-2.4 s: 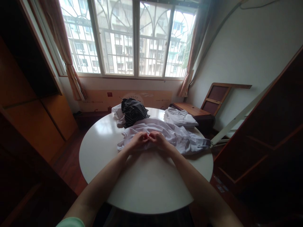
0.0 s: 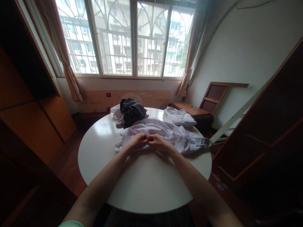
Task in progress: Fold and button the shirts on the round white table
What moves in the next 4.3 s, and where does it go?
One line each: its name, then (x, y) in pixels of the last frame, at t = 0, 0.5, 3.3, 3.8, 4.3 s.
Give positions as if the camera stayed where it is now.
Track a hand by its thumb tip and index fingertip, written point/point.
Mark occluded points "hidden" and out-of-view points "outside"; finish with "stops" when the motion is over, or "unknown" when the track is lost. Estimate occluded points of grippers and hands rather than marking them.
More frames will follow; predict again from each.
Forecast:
pale lavender-white shirt: (158, 135) (156, 135) (141, 149) (136, 97) (132, 115)
left hand: (147, 141)/(147, 142) (124, 124)/(123, 124) unknown
right hand: (149, 143)/(148, 144) (150, 144)/(149, 145) (160, 137)/(162, 138) (166, 93)/(164, 92) (160, 120)/(163, 116)

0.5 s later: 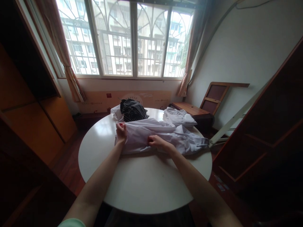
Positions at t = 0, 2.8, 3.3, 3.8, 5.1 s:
pale lavender-white shirt: (156, 135) (140, 150) (132, 96) (129, 114) (126, 115)
right hand: (150, 144)/(149, 145) (160, 137)/(162, 139) (165, 94)/(163, 93) (159, 121)/(163, 117) (174, 130)/(171, 126)

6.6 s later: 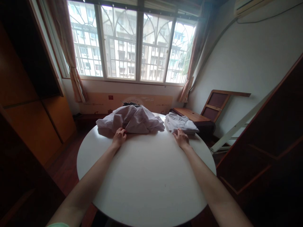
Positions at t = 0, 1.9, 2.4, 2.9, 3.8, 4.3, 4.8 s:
white button-up shirt: (181, 122) (185, 130) (141, 151) (137, 153) (135, 149) (139, 133) (141, 141)
left hand: (125, 134)/(127, 133) (126, 135)/(128, 138) (130, 141)/(131, 141) unknown
right hand: (175, 134)/(176, 131) (201, 135)/(198, 133) (159, 131)/(159, 135) (153, 139)/(152, 140) (149, 141)/(152, 142) (185, 123)/(185, 122) (218, 126)/(218, 127)

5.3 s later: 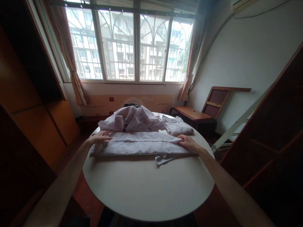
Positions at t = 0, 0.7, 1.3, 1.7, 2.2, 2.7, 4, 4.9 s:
white button-up shirt: (143, 144) (159, 148) (164, 148) (166, 150) (169, 152) (173, 153) stops
right hand: (178, 142)/(178, 141) (204, 143)/(203, 145) (137, 145)/(137, 142) (139, 141)/(138, 140) (146, 137)/(144, 134) (133, 142)/(131, 139) (137, 140)/(136, 140) (138, 138)/(137, 139)

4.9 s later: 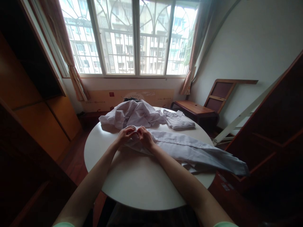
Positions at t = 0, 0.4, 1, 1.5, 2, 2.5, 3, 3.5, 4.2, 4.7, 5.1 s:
left hand: (136, 133)/(135, 134) (135, 132)/(136, 134) (135, 132)/(136, 135) (136, 133)/(137, 135) (136, 133)/(135, 136) (122, 125)/(124, 131) (120, 127)/(120, 131) (138, 134)/(137, 135) stops
right hand: (139, 132)/(138, 134) (137, 134)/(136, 134) (136, 135)/(135, 135) (137, 136)/(136, 136) (139, 134)/(141, 134) (144, 131)/(143, 129) (140, 136)/(137, 133) (141, 132)/(140, 133) (142, 133)/(140, 133) (139, 134)/(139, 134) (140, 134)/(137, 134)

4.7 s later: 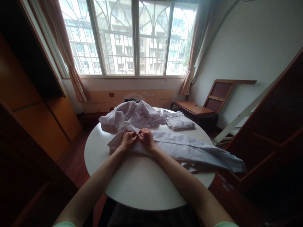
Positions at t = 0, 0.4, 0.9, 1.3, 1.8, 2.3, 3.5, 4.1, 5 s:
white button-up shirt: (171, 148) (171, 147) (171, 147) (171, 147) (159, 141) (158, 141) (146, 141) stops
left hand: (137, 136)/(137, 138) (137, 135)/(137, 137) (136, 137)/(139, 138) (136, 136)/(139, 135) (126, 132)/(127, 131) (138, 137)/(139, 135) (137, 136)/(137, 139) (136, 136)/(137, 140) (137, 135)/(137, 132)
right hand: (139, 134)/(139, 135) (140, 134)/(137, 134) (139, 134)/(139, 135) (144, 129)/(144, 130) (142, 134)/(141, 133) (143, 132)/(142, 133) (140, 135)/(139, 134) stops

